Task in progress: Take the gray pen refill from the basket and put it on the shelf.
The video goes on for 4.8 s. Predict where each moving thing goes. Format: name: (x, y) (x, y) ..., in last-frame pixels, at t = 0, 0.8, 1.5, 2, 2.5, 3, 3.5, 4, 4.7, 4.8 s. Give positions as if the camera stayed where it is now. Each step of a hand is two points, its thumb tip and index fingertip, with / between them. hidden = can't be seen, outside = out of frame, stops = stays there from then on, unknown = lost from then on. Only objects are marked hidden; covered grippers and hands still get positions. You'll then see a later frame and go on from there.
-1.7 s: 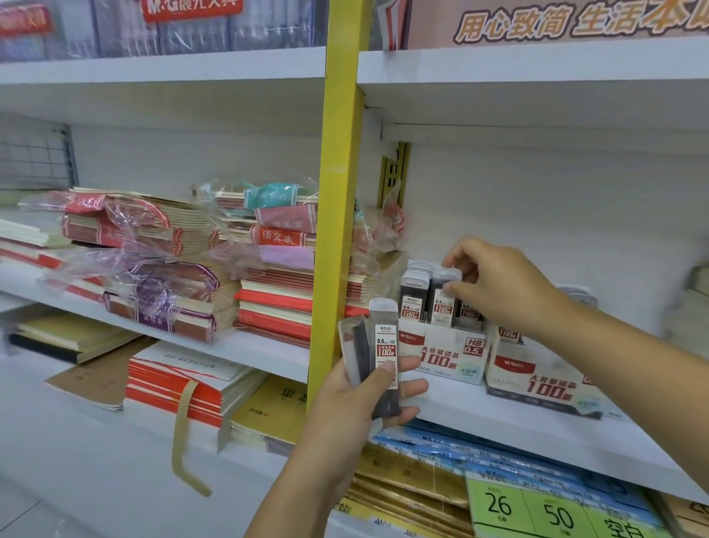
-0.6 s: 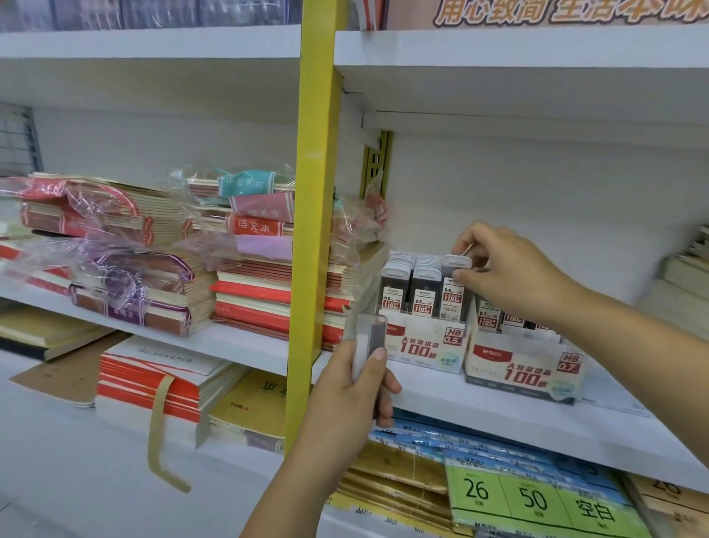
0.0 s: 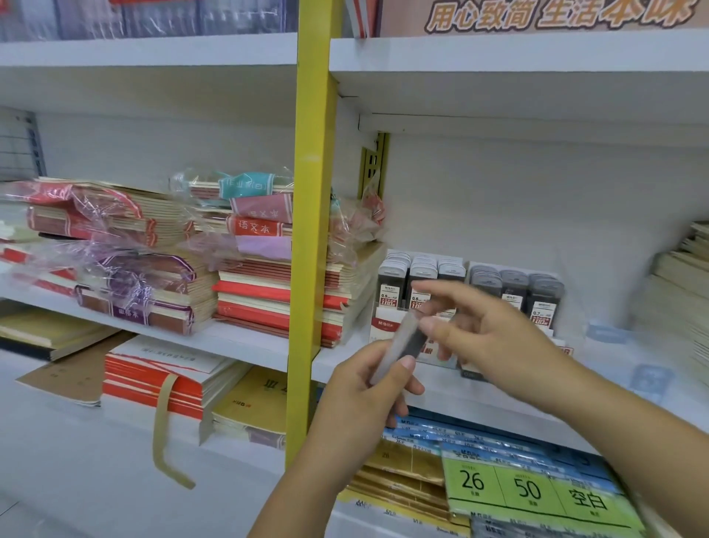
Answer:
gray pen refill case: (401, 349) (426, 360) (455, 286) (451, 295) stops
gray pen refill case: hidden hidden hidden hidden hidden hidden hidden hidden outside (521, 536)
left hand: (409, 352)/(425, 350) (416, 362)/(415, 343) (422, 363)/(394, 304) (405, 377)/(402, 328) outside outside outside outside outside outside
right hand: (418, 318)/(406, 286) (457, 358)/(449, 336) (453, 261)/(445, 248) (487, 275)/(468, 258) outside outside outside outside outside (508, 529)/(484, 524)

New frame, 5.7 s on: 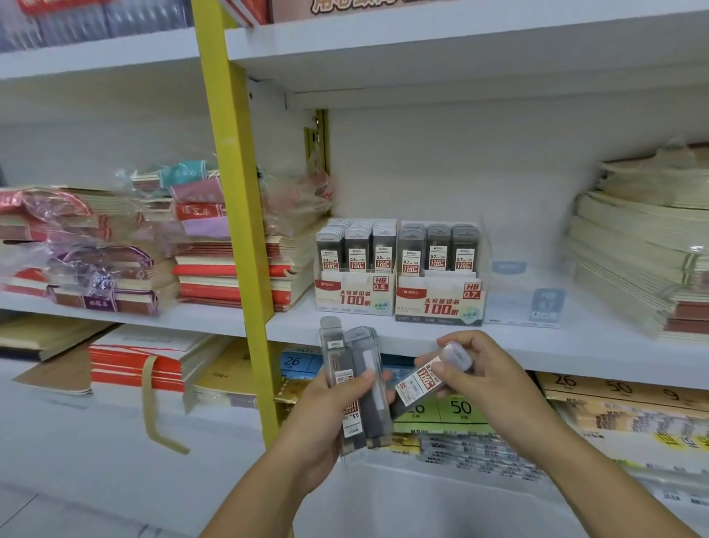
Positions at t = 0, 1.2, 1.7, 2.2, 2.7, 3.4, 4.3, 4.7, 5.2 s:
gray pen refill case: (427, 379) (439, 255) (439, 252) (439, 252) (439, 252) hidden hidden hidden hidden
gray pen refill case: hidden (375, 320) (409, 339) (431, 341) (439, 341) (442, 237) (439, 252) stops
gray pen refill case: hidden hidden hidden (400, 353) (389, 350) (383, 331) (416, 349) (413, 357) (427, 329)
gray pen refill case: (350, 408) (361, 355) (385, 367) (384, 390) (373, 391) (366, 368) (390, 382) (376, 386) (365, 378)
left hand: (375, 374)/(376, 364) (378, 317)/(388, 314) (421, 338)/(412, 322) (415, 362)/(418, 348) (410, 365)/(405, 350) (391, 336)/(397, 331) (424, 358)/(422, 335) (410, 355)/(414, 339) (396, 350)/(392, 330)
right hand: (432, 363)/(432, 347) (428, 233)/(430, 229) (400, 313)/(400, 290) (435, 310)/(429, 293) (450, 305)/(439, 292) (445, 207)/(444, 195) (408, 318)/(417, 297) (425, 311)/(411, 292) (439, 294)/(438, 271)

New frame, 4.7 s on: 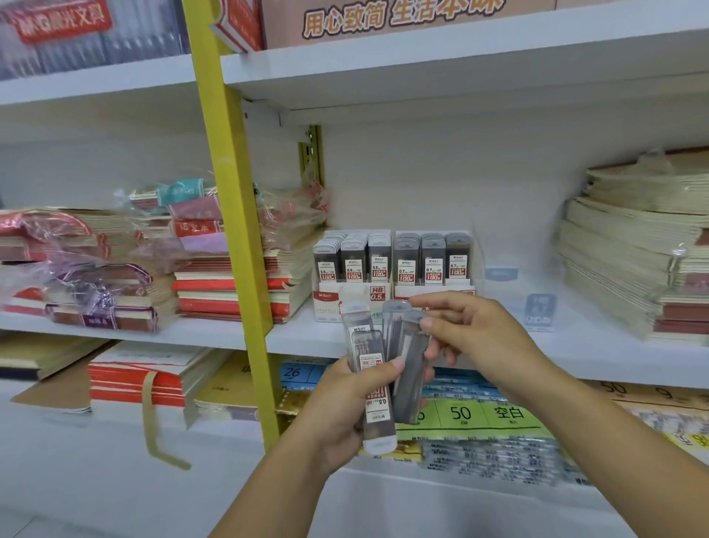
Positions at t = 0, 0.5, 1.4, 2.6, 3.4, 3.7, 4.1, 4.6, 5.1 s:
gray pen refill case: (411, 366) (424, 338) (434, 263) (431, 262) hidden hidden hidden hidden hidden
gray pen refill case: (392, 333) (381, 337) (370, 317) (419, 327) (437, 247) (432, 265) stops
gray pen refill case: (376, 396) (365, 388) (357, 366) (363, 374) (362, 344) (366, 343) (385, 345) (422, 331) (409, 362)
gray pen refill case: hidden hidden hidden hidden (349, 311) (352, 311) (371, 315) (377, 344) (351, 319)
gray pen refill case: hidden hidden hidden hidden (336, 319) (339, 322) (353, 326) (356, 347) (330, 327)
left hand: (408, 364)/(412, 348) (394, 360)/(390, 339) (379, 332)/(381, 321) (390, 337)/(393, 333) (367, 321)/(382, 318) (370, 321)/(379, 307) (391, 325)/(403, 315) (402, 351)/(402, 335) (369, 326)/(369, 319)
right hand: (421, 321)/(407, 302) (434, 304)/(433, 281) (432, 245)/(429, 240) (438, 314)/(435, 285) (442, 225)/(437, 209) (437, 250)/(429, 242) (403, 300)/(392, 287) (431, 310)/(433, 284) (404, 356)/(385, 316)

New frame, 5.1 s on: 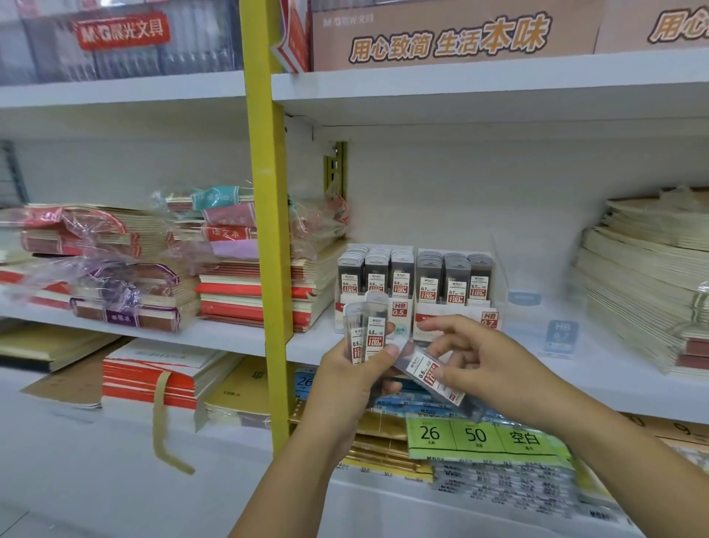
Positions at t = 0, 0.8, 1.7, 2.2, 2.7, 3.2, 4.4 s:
gray pen refill case: (434, 379) (399, 278) hidden hidden hidden hidden hidden
gray pen refill case: (377, 333) (334, 320) (398, 261) (399, 276) hidden hidden hidden
gray pen refill case: (356, 339) (313, 325) (329, 337) (342, 335) (369, 277) (373, 266) hidden
left hand: (394, 342)/(393, 334) (338, 323)/(347, 313) (336, 322)/(347, 321) (342, 329)/(353, 328) (356, 322)/(353, 304) (367, 331)/(341, 286) outside
right hand: (429, 373)/(413, 333) (398, 259)/(400, 249) (401, 248)/(393, 232) (402, 261)/(401, 247) (377, 263)/(371, 253) (373, 251)/(373, 231) outside

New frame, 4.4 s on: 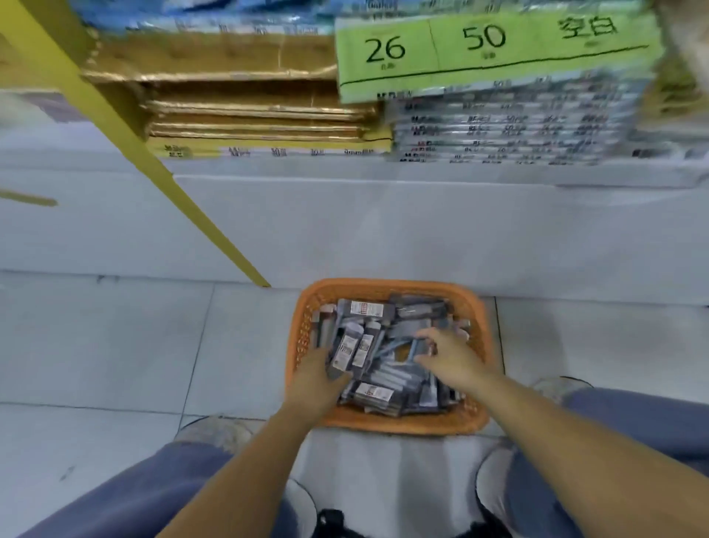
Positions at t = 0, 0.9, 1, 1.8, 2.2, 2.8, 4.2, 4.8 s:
gray pen refill case: hidden hidden hidden (463, 175) outside outside hidden hidden
left hand: (351, 374)/(336, 353) (353, 354)/(346, 350) (353, 350)/(348, 346) (387, 151)/(377, 154) outside outside unknown
right hand: (414, 357)/(413, 337) (418, 373)/(420, 363) (421, 361)/(420, 349) (446, 125)/(391, 107) unknown

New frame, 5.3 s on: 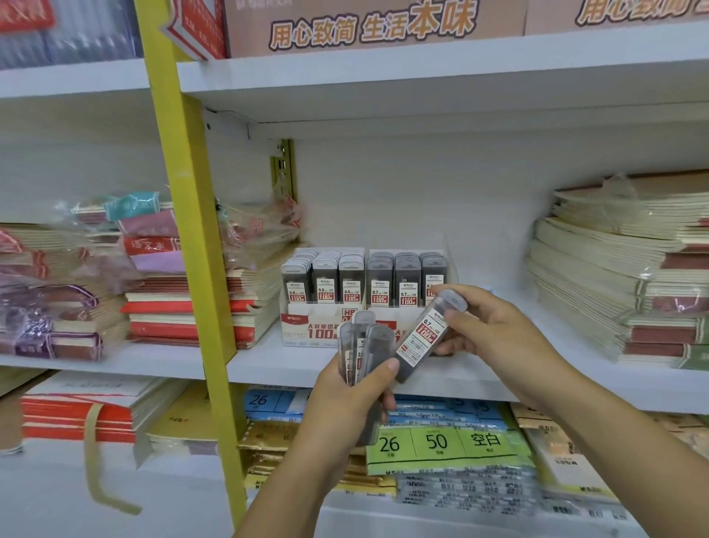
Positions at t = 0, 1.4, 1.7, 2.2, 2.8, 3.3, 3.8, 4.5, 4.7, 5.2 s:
gray pen refill case: (427, 335) (435, 278) (435, 278) hidden hidden hidden hidden hidden hidden hidden
gray pen refill case: (374, 377) (399, 361) (421, 348) (445, 266) (435, 280) (435, 280) (435, 280) hidden hidden hidden
gray pen refill case: hidden (374, 381) (375, 383) (356, 369) (355, 365) (409, 353) (414, 353) (431, 283) stops
gray pen refill case: (362, 346) (363, 341) (365, 346) (347, 343) (346, 338) (378, 367) (366, 362) (352, 338) (349, 346) (355, 369)
gray pen refill case: (348, 357) (351, 359) (350, 362) (334, 351) (335, 349) (358, 368) (345, 362) (337, 339) (327, 351) (319, 377)
left hand: (393, 358)/(390, 351) (394, 363)/(405, 345) (398, 367)/(400, 346) (374, 348)/(381, 340) (368, 352)/(385, 339) (392, 364)/(410, 363) (384, 366)/(388, 350) (366, 362)/(370, 355) (356, 348)/(369, 338) (344, 360)/(359, 349)
right hand: (442, 306)/(426, 293) (405, 329)/(400, 304) (425, 313)/(426, 293) (460, 245)/(469, 227) (435, 255)/(431, 243) (420, 315)/(415, 307) (429, 322)/(424, 303) (437, 259)/(433, 254) (441, 263)/(437, 245) (365, 332)/(361, 312)

